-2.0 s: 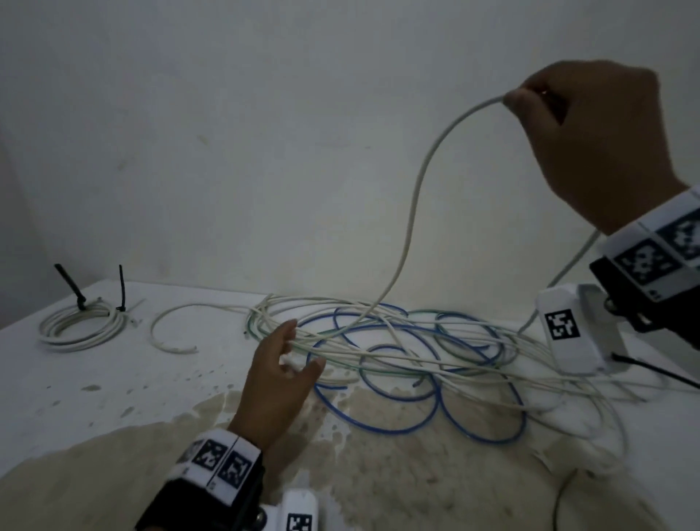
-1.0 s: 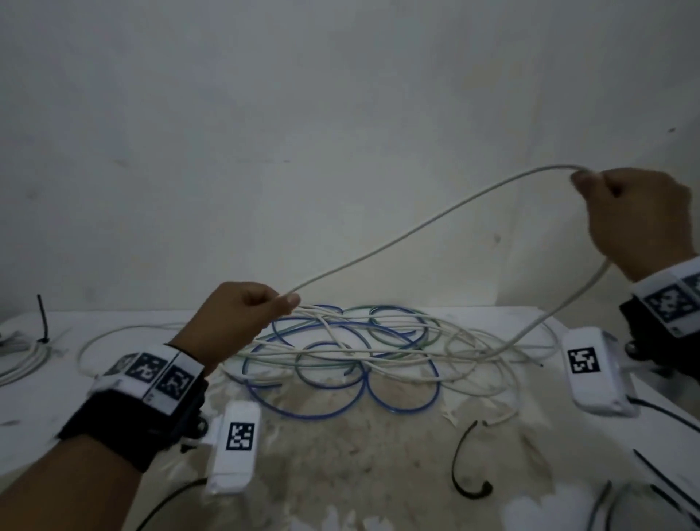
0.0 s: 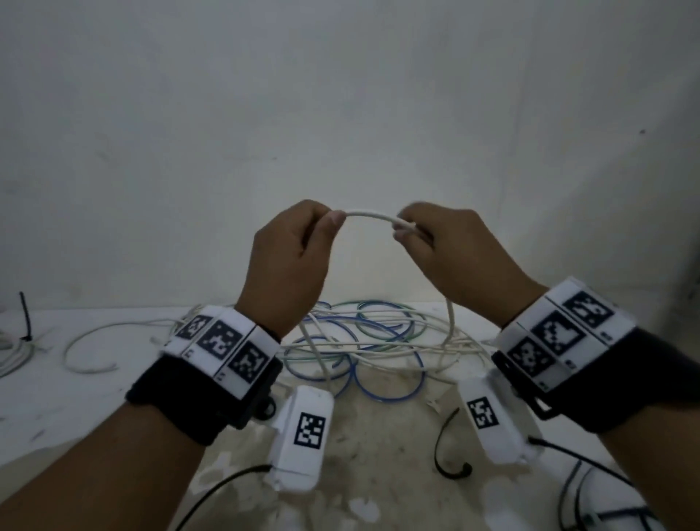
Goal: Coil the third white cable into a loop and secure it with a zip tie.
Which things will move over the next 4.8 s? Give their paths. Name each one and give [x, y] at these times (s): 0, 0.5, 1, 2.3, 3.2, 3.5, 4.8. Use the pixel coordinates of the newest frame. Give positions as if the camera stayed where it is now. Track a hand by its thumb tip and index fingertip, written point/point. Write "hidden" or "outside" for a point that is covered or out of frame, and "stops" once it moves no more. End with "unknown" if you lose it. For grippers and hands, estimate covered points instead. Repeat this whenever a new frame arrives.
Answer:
white cable: [372, 215] [341, 242] [362, 250] [336, 410] [326, 375] [333, 389] [326, 379]
left hand: [335, 207]/[334, 232] [203, 221]/[217, 237] [340, 245]/[353, 275] [295, 314]/[309, 308] [322, 356]/[318, 350] [336, 379]/[336, 395] [319, 323]/[313, 334]
right hand: [395, 225]/[394, 236] [468, 299]/[477, 320] [384, 248]/[388, 264] [388, 296]/[383, 283] [357, 362]/[346, 356] [340, 351]/[329, 361] [330, 367]/[308, 382]

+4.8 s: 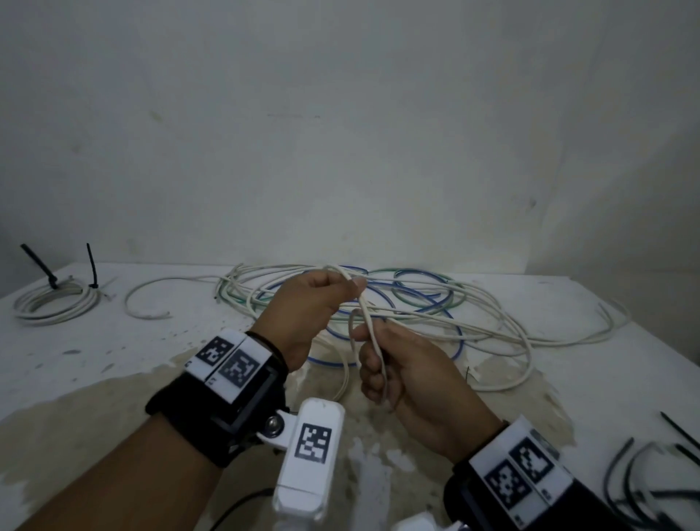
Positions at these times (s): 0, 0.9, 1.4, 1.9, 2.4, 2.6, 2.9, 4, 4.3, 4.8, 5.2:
white cable: [370, 334] [436, 225] [535, 198] [457, 304] [395, 299] [406, 292] [420, 285] [401, 296] [422, 303] [417, 311] [400, 319]
left hand: [363, 279]/[357, 290] [384, 252]/[375, 280] [363, 275]/[372, 276] [431, 333]/[404, 323] [383, 249]/[378, 262] [376, 262]/[358, 240] [429, 357]/[409, 326] [400, 236]/[414, 240] [411, 259]/[426, 265] [422, 260]/[410, 280] [384, 220]/[379, 251]
right hand: [374, 322]/[352, 334] [497, 187]/[483, 199] [603, 171]/[614, 157] [466, 240]/[458, 243] [390, 260]/[366, 268] [408, 245]/[389, 263] [423, 263]/[408, 255] [432, 265]/[424, 283] [466, 242]/[461, 253] [401, 281]/[392, 311] [413, 287]/[381, 300]

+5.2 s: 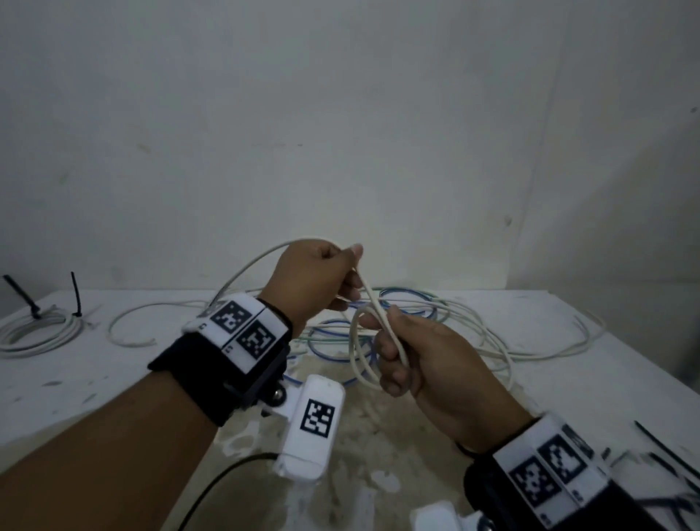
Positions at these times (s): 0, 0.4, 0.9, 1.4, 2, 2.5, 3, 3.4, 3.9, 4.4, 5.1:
white cable: [377, 339] [439, 311] [429, 324] [373, 287] [172, 244] [230, 301] [264, 286] [258, 281] [272, 285] [210, 283] [131, 300]
left hand: [359, 245]/[355, 275] [347, 253]/[327, 290] [424, 228]/[419, 270] [346, 223]/[351, 252] [128, 182]/[130, 212] [192, 261]/[211, 285] [284, 294]/[292, 321] [298, 309]/[313, 302] [283, 309]/[303, 315] [170, 235]/[184, 259] [99, 239]/[111, 261]
right hand: [388, 309]/[358, 322] [458, 259]/[432, 288] [432, 238]/[435, 262] [404, 267]/[364, 282] [344, 380]/[366, 413] [343, 242]/[367, 280] [305, 242]/[292, 258] [279, 264]/[284, 277] [342, 224]/[342, 251] [394, 229]/[405, 236] [312, 312]/[303, 275]

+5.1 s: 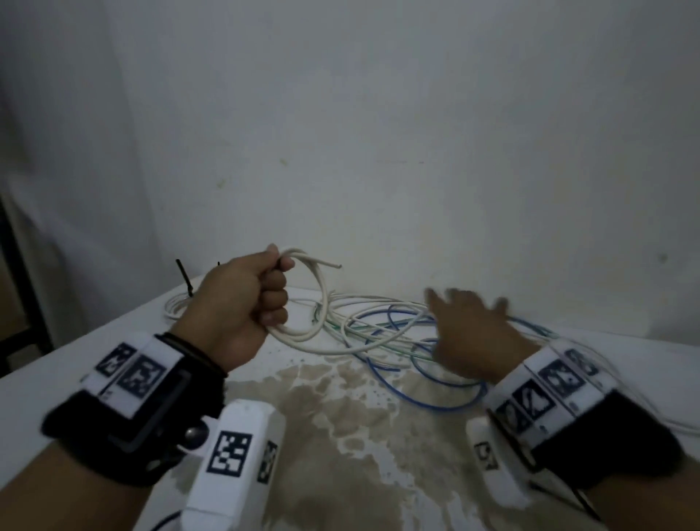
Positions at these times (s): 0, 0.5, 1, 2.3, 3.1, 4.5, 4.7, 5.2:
white cable: [297, 298] [281, 310] [357, 340] [356, 316] [391, 373] [436, 424] [464, 431] [548, 473]
left hand: [279, 244]/[290, 264] [265, 255]/[278, 272] [353, 314]/[370, 329] [328, 280]/[334, 294] [363, 313]/[377, 335] [405, 317]/[445, 382] [456, 350]/[465, 390] [567, 404]/[568, 427]
right hand: [436, 331]/[426, 292] [371, 381]/[383, 395] [407, 256]/[405, 276] [360, 383]/[346, 356] [441, 356]/[446, 366] [463, 374]/[448, 380] [496, 389]/[474, 378] [559, 400]/[535, 408]

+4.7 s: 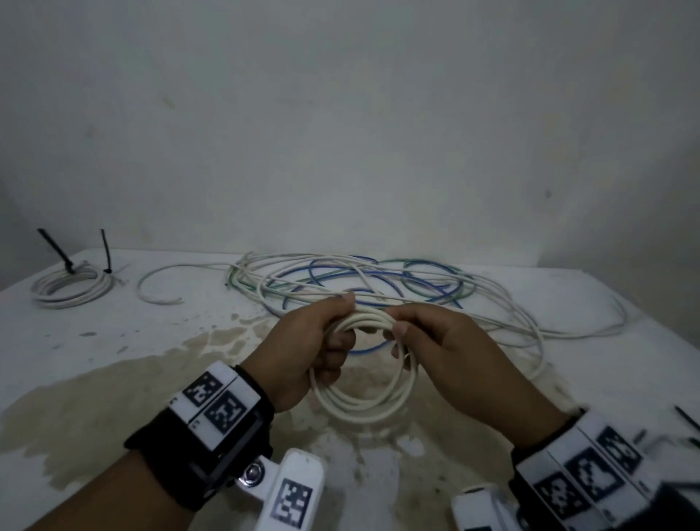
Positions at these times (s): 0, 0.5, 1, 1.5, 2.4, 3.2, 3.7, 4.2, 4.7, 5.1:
white cable: [363, 367] [436, 390] [449, 368] [472, 419] [430, 400] [376, 343] [356, 331] [365, 345] [365, 352] [368, 365]
black zip tie: [480, 397] [480, 397] [480, 397] [480, 397] [480, 397] [454, 311] [362, 336] [350, 300] [343, 297] [342, 301]
left hand: [355, 290]/[364, 328] [450, 325]/[455, 346] [461, 376]/[431, 349] [470, 300]/[475, 347] [420, 335]/[419, 348] [345, 306]/[354, 314] [335, 293]/[342, 299] [361, 301]/[365, 298] [350, 302]/[367, 305] [351, 303]/[361, 313]
right hand: [392, 322]/[371, 315] [446, 323]/[427, 335] [478, 321]/[451, 321] [469, 339]/[473, 345] [437, 328]/[434, 342] [473, 288]/[468, 304] [381, 357]/[388, 376] [373, 333]/[369, 334] [368, 325]/[358, 330] [362, 321]/[358, 320]

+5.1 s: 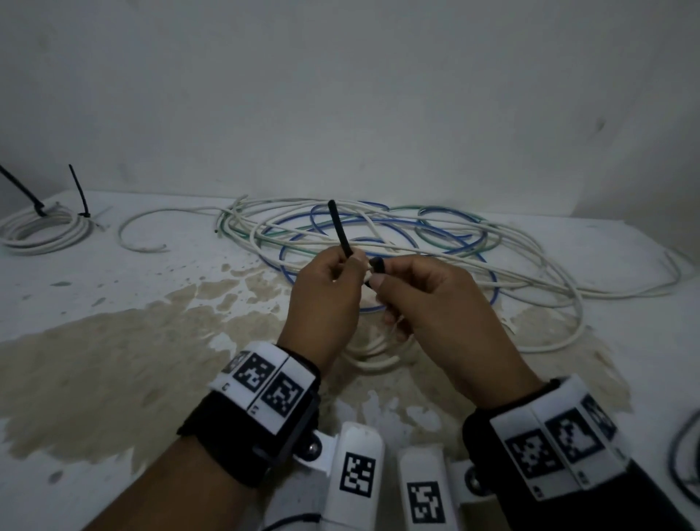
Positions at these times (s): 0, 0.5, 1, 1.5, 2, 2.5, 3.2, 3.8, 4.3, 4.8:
white cable: [377, 325] [377, 328] [379, 328] [383, 331] [387, 331] [393, 336] [394, 332] [398, 333] [404, 336] [400, 338]
black zip tie: [346, 245] [368, 249] [388, 250] [397, 261] [409, 274] [415, 285] [413, 279] [416, 267] [417, 256] [411, 264]
left hand: [357, 251]/[370, 264] [375, 252]/[381, 238] [379, 257]/[395, 271] [390, 260]/[408, 257] [393, 269]/[410, 264] [397, 278]/[418, 272] [396, 275]/[409, 296] [398, 267]/[414, 277] [417, 276]/[421, 256] [412, 285]/[410, 272]
right hand: [371, 274]/[365, 273] [387, 260]/[386, 257] [410, 248]/[400, 227] [401, 256]/[392, 242] [409, 252]/[402, 249] [406, 270]/[411, 272] [398, 267]/[402, 280] [408, 259]/[406, 270] [412, 259]/[398, 261] [406, 260]/[407, 266]

